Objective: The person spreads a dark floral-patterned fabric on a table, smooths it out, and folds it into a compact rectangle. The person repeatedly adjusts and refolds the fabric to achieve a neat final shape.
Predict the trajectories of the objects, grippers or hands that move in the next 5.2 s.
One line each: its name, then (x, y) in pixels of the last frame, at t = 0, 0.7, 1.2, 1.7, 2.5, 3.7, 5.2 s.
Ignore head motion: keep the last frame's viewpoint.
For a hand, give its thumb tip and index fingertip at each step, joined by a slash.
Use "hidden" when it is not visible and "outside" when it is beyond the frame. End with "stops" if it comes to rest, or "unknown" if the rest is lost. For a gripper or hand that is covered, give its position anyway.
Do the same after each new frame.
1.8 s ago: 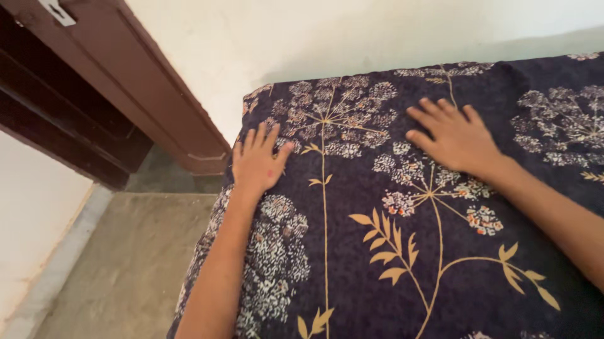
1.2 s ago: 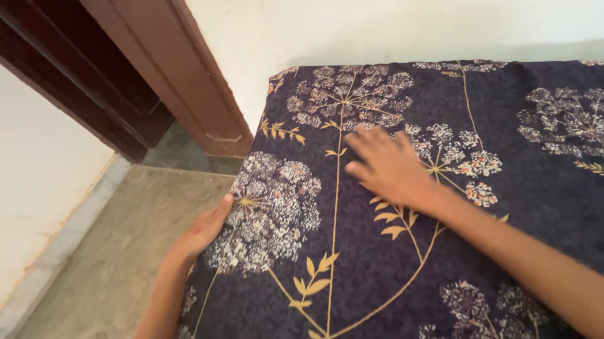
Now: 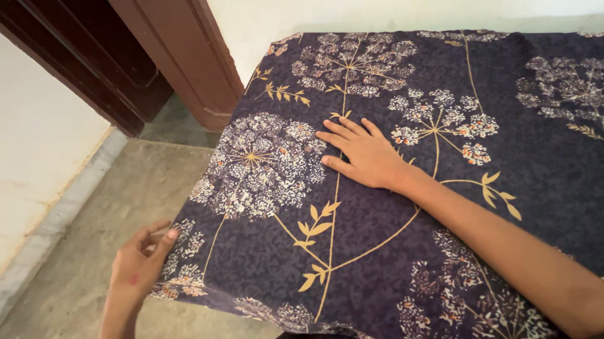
dark floral-patterned fabric: (439, 198) (414, 200) (416, 203) (415, 201) (417, 202) (471, 201) (471, 201)
left hand: (174, 236)/(170, 229) (164, 263)/(176, 247) (155, 263)/(169, 254) (155, 280)/(179, 277) outside (310, 263)/(296, 211) (391, 157)/(371, 119)
right hand: (325, 163)/(320, 133) (330, 161)/(325, 134) (329, 157)/(324, 131) (329, 157)/(324, 131) (332, 158)/(327, 132) (396, 228)/(385, 182) (536, 159)/(541, 126)

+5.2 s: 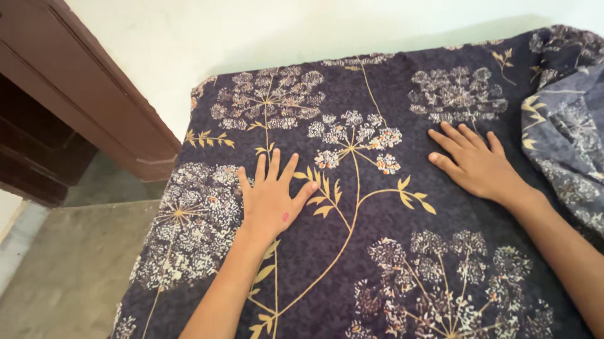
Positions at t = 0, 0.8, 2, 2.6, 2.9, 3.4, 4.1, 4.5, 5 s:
dark floral-patterned fabric: (406, 207) (406, 207) (416, 180) (402, 165) (402, 174) (406, 224) (392, 227) (393, 207) (402, 213)
left hand: (316, 187)/(293, 154) (313, 187)/(293, 156) (276, 336)/(254, 319) (266, 337)/(283, 319) outside/(299, 320) outside outside (155, 310)/(148, 293) outside
right hand: (436, 164)/(435, 135) (439, 163)/(441, 136) (384, 316)/(379, 266) (377, 302)/(373, 256) (369, 317)/(367, 268) outside outside/(595, 226) (448, 225)/(452, 185) outside

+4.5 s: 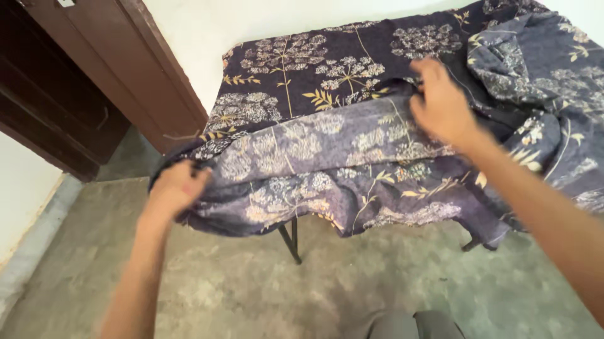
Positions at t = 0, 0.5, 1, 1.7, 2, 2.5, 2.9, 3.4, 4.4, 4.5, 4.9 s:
dark floral-patterned fabric: (382, 122) (389, 123) (388, 124) (385, 125) (383, 121) (381, 128) (383, 123) (380, 122) (367, 134) stops
left hand: (209, 176)/(201, 172) (261, 214)/(262, 206) (246, 234)/(240, 232) (186, 204)/(166, 197) (178, 206)/(172, 195) (156, 225)/(144, 218) (184, 207)/(193, 202) (165, 208)/(175, 202) (208, 265)/(203, 248) (203, 284)/(201, 265) (194, 282)/(203, 267)
right hand: (415, 98)/(417, 69) (383, 195)/(387, 187) (402, 209)/(396, 211) (415, 225)/(414, 240) (444, 175)/(434, 187) (467, 195)/(461, 197) (406, 194)/(398, 202) (397, 206)/(393, 212) (349, 140)/(338, 117) (348, 145)/(336, 130) (365, 241)/(356, 231)

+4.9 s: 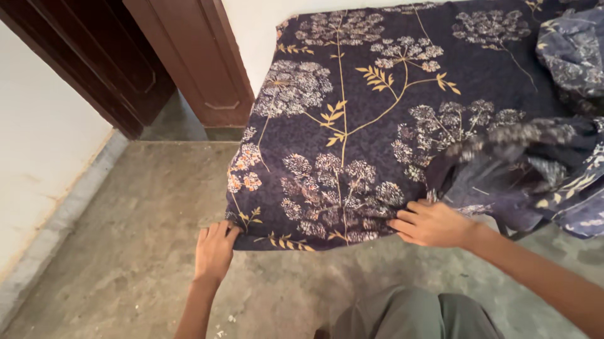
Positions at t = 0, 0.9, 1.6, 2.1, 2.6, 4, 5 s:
dark floral-patterned fabric: (425, 118) (444, 129) (452, 121) (473, 117) (462, 117) (451, 123) (452, 125)
left hand: (229, 243)/(239, 230) (211, 236)/(217, 216) (298, 196)/(294, 184) (449, 148)/(449, 145) (496, 135)/(480, 127) (413, 19)/(422, 16) (535, 111)/(531, 103)
right hand: (402, 228)/(394, 217) (460, 262)/(455, 250) (576, 216)/(572, 212) outside outside outside outside

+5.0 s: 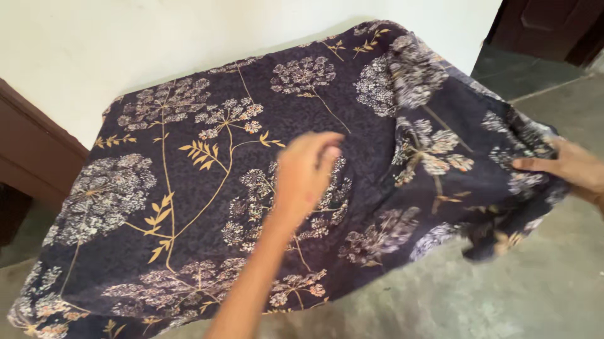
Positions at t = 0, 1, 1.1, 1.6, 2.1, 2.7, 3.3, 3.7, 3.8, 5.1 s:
left hand: (338, 158)/(336, 148) (308, 238)/(311, 200) (299, 249)/(304, 210) (193, 236)/(178, 211) (226, 193)/(206, 173) (155, 217)/(129, 206) (71, 224)/(62, 247) (79, 231)/(68, 252) (79, 235)/(67, 256) (226, 147)/(212, 131)
right hand: (524, 162)/(518, 152) (534, 128)/(536, 138) (534, 122)/(560, 117) (385, 167)/(382, 142) (318, 169)/(322, 140) (353, 156)/(364, 131) (328, 126)/(331, 109) (322, 122)/(325, 105) (321, 122)/(324, 104) (249, 132)/(246, 113)

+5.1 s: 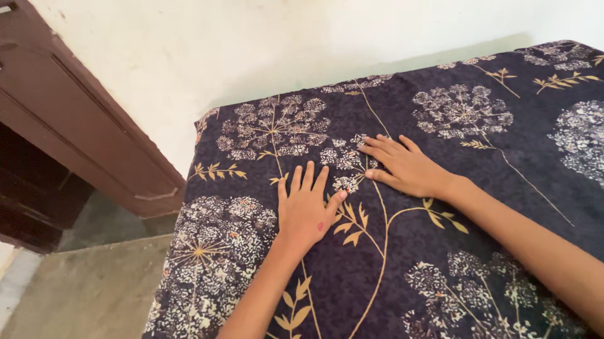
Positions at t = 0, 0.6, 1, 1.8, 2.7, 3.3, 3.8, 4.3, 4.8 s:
dark floral-patterned fabric: (434, 231) (434, 231) (434, 231) (421, 216) (416, 224) (421, 224) stops
left hand: (342, 193)/(323, 167) (333, 199)/(318, 174) (329, 206)/(315, 182) (160, 230)/(172, 233) (163, 201)/(176, 204) (164, 182)/(172, 189) (170, 176)/(175, 184) (141, 167)/(143, 175) (161, 183)/(158, 197)
right hand: (369, 175)/(363, 147) (369, 178)/(365, 155) (352, 148)/(347, 135) (354, 152)/(349, 139) (362, 181)/(359, 167) (363, 182)/(359, 170) (365, 183)/(362, 170) (380, 164)/(377, 147) (381, 168)/(380, 152)

